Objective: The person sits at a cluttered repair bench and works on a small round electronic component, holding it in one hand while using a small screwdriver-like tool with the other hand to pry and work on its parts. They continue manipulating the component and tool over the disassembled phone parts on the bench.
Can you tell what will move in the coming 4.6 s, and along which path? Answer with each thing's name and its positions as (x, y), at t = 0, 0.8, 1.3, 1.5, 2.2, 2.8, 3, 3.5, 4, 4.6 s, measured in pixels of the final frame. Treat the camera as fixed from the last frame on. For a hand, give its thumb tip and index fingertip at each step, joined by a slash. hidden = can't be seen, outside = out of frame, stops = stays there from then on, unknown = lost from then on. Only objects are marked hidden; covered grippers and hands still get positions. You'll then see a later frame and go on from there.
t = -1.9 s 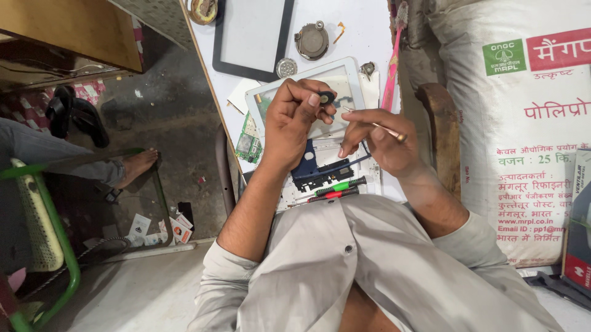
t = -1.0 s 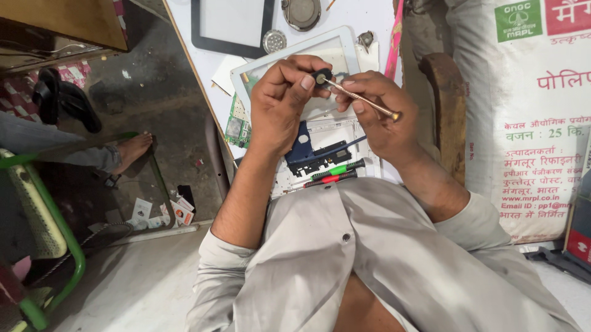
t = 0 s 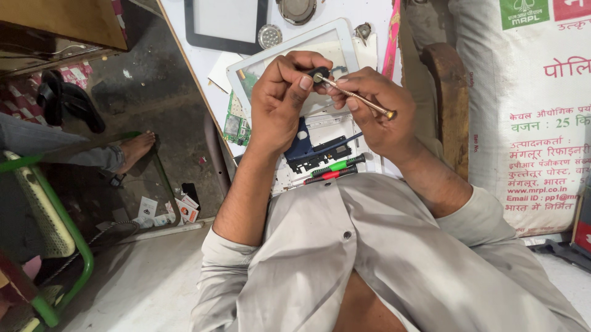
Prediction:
small round black component: (319, 76) (321, 78) (322, 77) (319, 77) (319, 78) (321, 77) (321, 78) (284, 65) (249, 72) (248, 74)
left hand: (307, 78)/(305, 84) (308, 81)/(306, 87) (310, 81)/(307, 87) (309, 81)/(305, 87) (308, 81)/(304, 88) (309, 82)/(307, 88) (310, 83)/(308, 89) (270, 67)/(282, 66) (249, 62)/(263, 75) (255, 56)/(261, 76)

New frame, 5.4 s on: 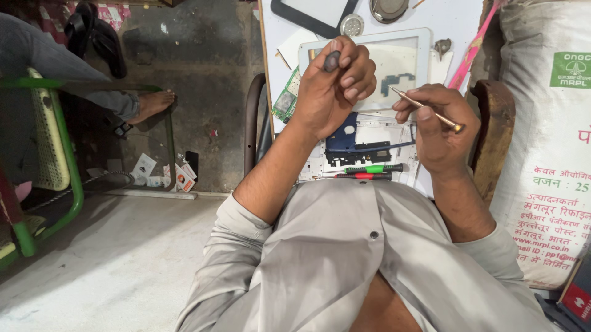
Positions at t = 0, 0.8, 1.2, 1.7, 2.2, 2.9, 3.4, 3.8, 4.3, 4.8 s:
small round black component: (331, 61) (350, 74) (346, 76) (391, 114) (396, 117) (405, 94) (398, 86) (397, 85) (396, 81) (391, 76)
thin gold metal screwdriver: (427, 110) (424, 111) (425, 110) (447, 100) (448, 98) (452, 120) (516, 94) (479, 92) (495, 92) (450, 123)
pink toothbrush: (474, 48) (474, 48) (474, 48) (474, 48) (474, 48) (474, 48) (474, 48) (470, 34) (460, 50) (467, 46)
left hand: (335, 46)/(343, 67) (345, 50)/(355, 76) (347, 52)/(356, 76) (389, 92)/(389, 103) (400, 97)/(392, 104) (400, 103)/(397, 96) (393, 96)/(392, 93) (392, 96)/(390, 93) (392, 93)/(390, 90) (389, 87)/(381, 92)
right hand: (424, 111)/(413, 95) (421, 109)/(408, 97) (426, 109)/(409, 98) (413, 106)/(413, 97) (400, 111)/(406, 107) (432, 109)/(428, 97) (479, 87)/(486, 75) (441, 91)/(439, 81) (453, 89)/(454, 76) (451, 136)/(436, 94)

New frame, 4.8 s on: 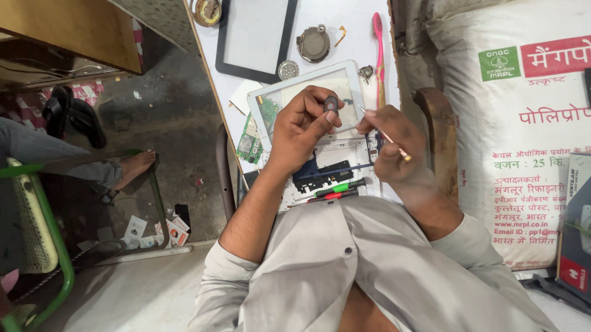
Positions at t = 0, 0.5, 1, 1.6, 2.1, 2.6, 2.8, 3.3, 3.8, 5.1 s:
thin gold metal screwdriver: (384, 135) (361, 137) stops
left hand: (331, 114)/(326, 119) (331, 119)/(323, 123) (330, 116)/(324, 104) (325, 111)/(325, 92) (328, 113)/(331, 98) (326, 114)/(328, 101) stops
right hand: (386, 146)/(368, 112) (353, 136)/(352, 122) (352, 131)/(352, 119) (350, 131)/(351, 118) (348, 132)/(354, 126) (348, 133)/(355, 125) (353, 134)/(356, 124) (354, 133)/(357, 124) (352, 135)/(354, 126) (351, 136)/(353, 126)

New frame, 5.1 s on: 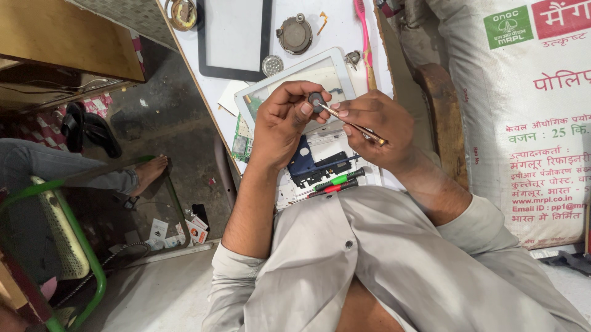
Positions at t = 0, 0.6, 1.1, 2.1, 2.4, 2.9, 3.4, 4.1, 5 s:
small round black component: (317, 101) (320, 103) (322, 102) (322, 95) (321, 89) (322, 90) (326, 84) (325, 81) (321, 90)
thin gold metal screwdriver: (352, 124) (354, 121) (357, 119) (358, 114) (356, 113) (359, 110) (359, 103) (358, 96) (359, 102)
left hand: (309, 102)/(317, 90) (316, 108)/(320, 92) (322, 110)/(323, 92) (317, 98)/(316, 83) (321, 99)/(318, 75) (324, 103)/(316, 79) (328, 95)/(321, 87) (320, 90)/(320, 77) (315, 94)/(318, 92)
right hand: (343, 124)/(343, 114) (345, 122)/(346, 112) (348, 119)/(348, 106) (350, 121)/(342, 102) (348, 118)/(344, 102) (351, 109)/(343, 99) (349, 103)/(341, 89) (349, 100)/(347, 87) (348, 102)/(349, 93)

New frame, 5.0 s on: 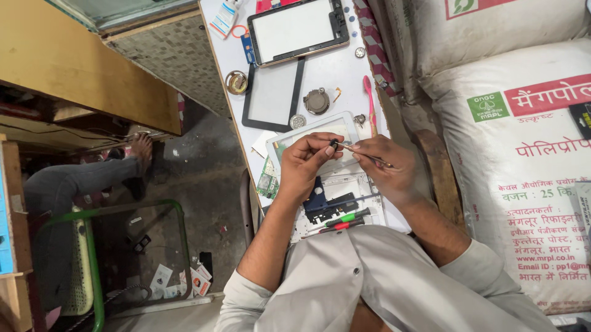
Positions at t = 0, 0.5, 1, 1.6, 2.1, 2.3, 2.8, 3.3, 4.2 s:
thin gold metal screwdriver: (365, 155) (365, 158) (365, 160) (365, 162) (358, 163) (357, 162) (350, 158) (345, 154) (357, 161)
right hand: (355, 156)/(356, 148) (356, 157)/(357, 150) (357, 158)/(359, 149) (357, 159)/(358, 151) (355, 162)/(350, 152) (356, 162)/(350, 151) (354, 162)/(345, 147) (349, 162)/(340, 143) (358, 160)/(354, 144)

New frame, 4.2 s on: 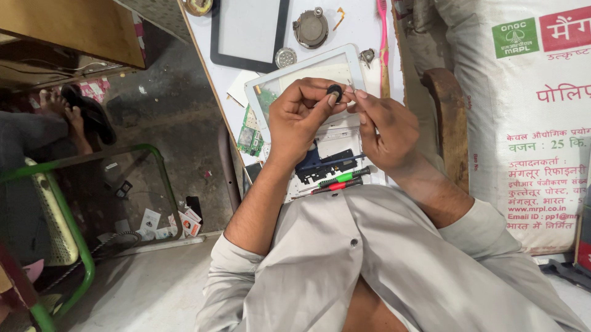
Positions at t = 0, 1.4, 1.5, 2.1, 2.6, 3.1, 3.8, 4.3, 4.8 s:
small round black component: (334, 92) (332, 91) (332, 91) (332, 91) (335, 84) (336, 72) stops
thin gold metal screwdriver: (362, 112) (362, 112) (362, 112) (356, 112) (355, 107) (356, 101) stops
left hand: (331, 98)/(330, 97) (330, 93)/(336, 83) (329, 93)/(335, 85) (332, 98)/(333, 91) (332, 84)/(335, 86) (334, 76)/(335, 77) (334, 78)/(339, 79) (328, 71)/(333, 72) (334, 77)/(342, 64)
right hand: (362, 109)/(361, 90) (359, 111)/(360, 102) (358, 112)/(360, 102) (357, 108)/(353, 92) (355, 101)/(347, 85) (350, 96)/(342, 77) (353, 95)/(346, 76) stops

